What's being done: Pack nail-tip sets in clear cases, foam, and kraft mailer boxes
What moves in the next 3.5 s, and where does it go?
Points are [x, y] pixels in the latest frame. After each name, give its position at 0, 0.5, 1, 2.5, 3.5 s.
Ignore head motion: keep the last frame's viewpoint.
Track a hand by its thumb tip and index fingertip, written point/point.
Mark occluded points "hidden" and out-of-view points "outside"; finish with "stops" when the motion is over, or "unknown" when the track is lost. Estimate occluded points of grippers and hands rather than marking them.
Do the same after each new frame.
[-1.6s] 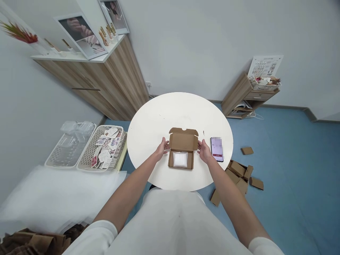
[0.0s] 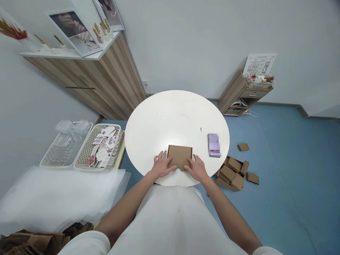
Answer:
kraft mailer box: [180, 157] [179, 157] [179, 156] [179, 148] [179, 151]
left hand: [176, 167]/[173, 159] [171, 165]/[166, 154] [170, 168]/[168, 152] [168, 147]/[166, 141] [168, 150]/[168, 147]
right hand: [186, 167]/[188, 160] [190, 165]/[194, 156] [185, 169]/[190, 157] [192, 147]/[189, 147] [191, 154]/[190, 150]

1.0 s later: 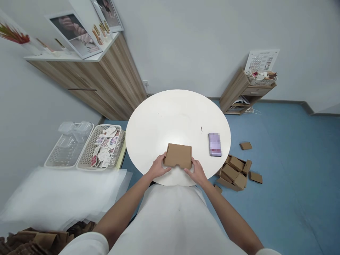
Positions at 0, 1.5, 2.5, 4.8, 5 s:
kraft mailer box: [178, 156] [179, 149] [179, 152] [254, 186] [264, 189]
left hand: [171, 168]/[168, 152] [168, 147]/[166, 141] [168, 150]/[168, 147] [245, 186]/[241, 171] [254, 188]/[252, 174]
right hand: [186, 169]/[190, 157] [192, 146]/[189, 147] [191, 153]/[191, 150] [259, 199]/[269, 197] [270, 201]/[279, 202]

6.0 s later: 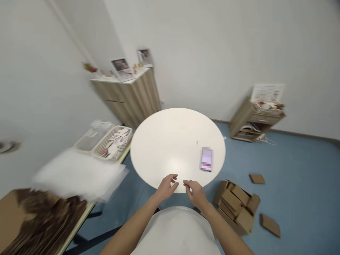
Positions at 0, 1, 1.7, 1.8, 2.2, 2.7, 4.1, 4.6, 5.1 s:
white card of reddish nail tips: hidden hidden [105, 150] [105, 150] [104, 149] [97, 153] [149, 158] [155, 160] [149, 161]
left hand: [177, 183]/[178, 176] [93, 167]/[95, 163] [106, 153]/[108, 150] [106, 153]/[108, 151] [106, 153]/[108, 149] [95, 152]/[97, 149] [145, 160]/[147, 162] [151, 159]/[154, 160] [144, 161]/[147, 153]
right hand: [186, 188]/[181, 184] [106, 162]/[105, 159] [103, 148]/[108, 147] [103, 148]/[108, 147] [102, 144]/[106, 145] [93, 148]/[97, 148] [157, 158]/[155, 161] [158, 166]/[162, 156] [150, 170]/[156, 158]

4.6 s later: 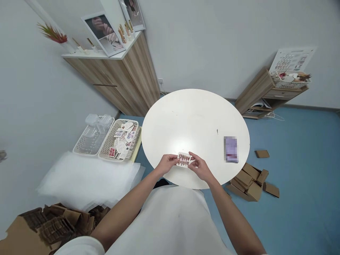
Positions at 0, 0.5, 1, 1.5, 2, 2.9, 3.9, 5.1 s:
white card of reddish nail tips: [184, 160] [176, 161] [160, 158] [155, 153] [154, 150] [151, 141] stops
left hand: [180, 160]/[182, 159] [172, 163]/[171, 151] [156, 164]/[158, 150] [151, 158]/[153, 148] [149, 159]/[152, 150] [146, 152]/[148, 143] [147, 162]/[147, 155] [104, 190]/[106, 181]
right hand: [190, 166]/[189, 153] [179, 170]/[182, 156] [164, 164]/[164, 150] [159, 158]/[159, 147] [157, 160]/[156, 151] [152, 152]/[152, 145] [155, 161]/[153, 153] [118, 183]/[113, 180]

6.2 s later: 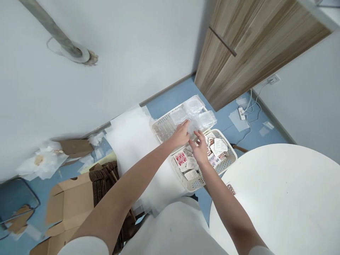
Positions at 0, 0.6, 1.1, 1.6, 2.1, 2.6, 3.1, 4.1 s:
clear plastic hinged case: [192, 128] [193, 127] [193, 129] [182, 150] [182, 234] outside outside outside
left hand: [187, 133]/[191, 121] [189, 130]/[191, 118] [187, 131]/[190, 120] [177, 152]/[179, 141] [170, 240]/[168, 220] outside outside outside
right hand: [191, 140]/[194, 132] [189, 140]/[195, 129] [189, 142]/[195, 131] [185, 161]/[188, 156] [183, 250]/[197, 230] outside outside outside

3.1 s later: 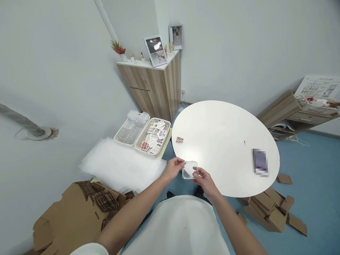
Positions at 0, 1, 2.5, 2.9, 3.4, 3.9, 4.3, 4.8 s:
clear plastic hinged case: [190, 169] [228, 158] [224, 159] stops
left hand: [186, 162]/[186, 163] [227, 157]/[223, 156] [218, 170]/[217, 148] [221, 169]/[222, 153] [222, 168]/[223, 152] [224, 169]/[224, 153] [222, 170]/[222, 154] [220, 164]/[219, 157]
right hand: [196, 173]/[194, 169] [228, 169]/[228, 159] [227, 170]/[228, 160] [227, 172]/[228, 162] [228, 171]/[229, 162] stops

